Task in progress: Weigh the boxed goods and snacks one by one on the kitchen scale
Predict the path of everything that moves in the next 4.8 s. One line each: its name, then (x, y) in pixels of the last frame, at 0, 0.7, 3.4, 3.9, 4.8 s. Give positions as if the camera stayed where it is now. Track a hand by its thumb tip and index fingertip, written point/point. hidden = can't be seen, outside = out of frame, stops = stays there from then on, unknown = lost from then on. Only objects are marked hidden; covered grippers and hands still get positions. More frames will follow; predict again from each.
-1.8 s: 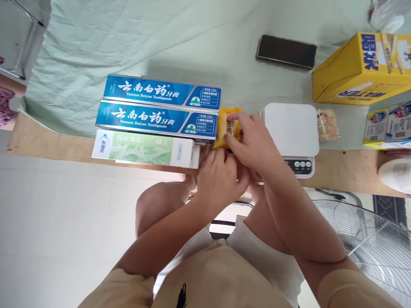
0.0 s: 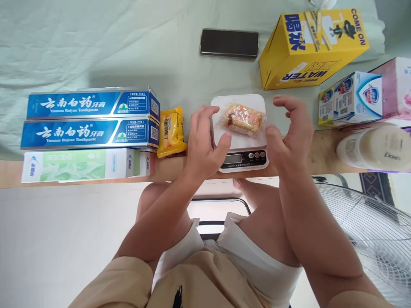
clear-wrapped pastry snack: (244, 118) (260, 114) (193, 131) stops
blue and white Safeguard soap box: (359, 98) (359, 98) (361, 90) (260, 116) (259, 119)
left hand: (229, 135)/(223, 111) (234, 138)/(226, 118) (362, 101)/(338, 88) (242, 143)/(236, 124) (253, 155)/(252, 124)
right hand: (268, 129)/(269, 104) (258, 129)/(263, 106) unknown

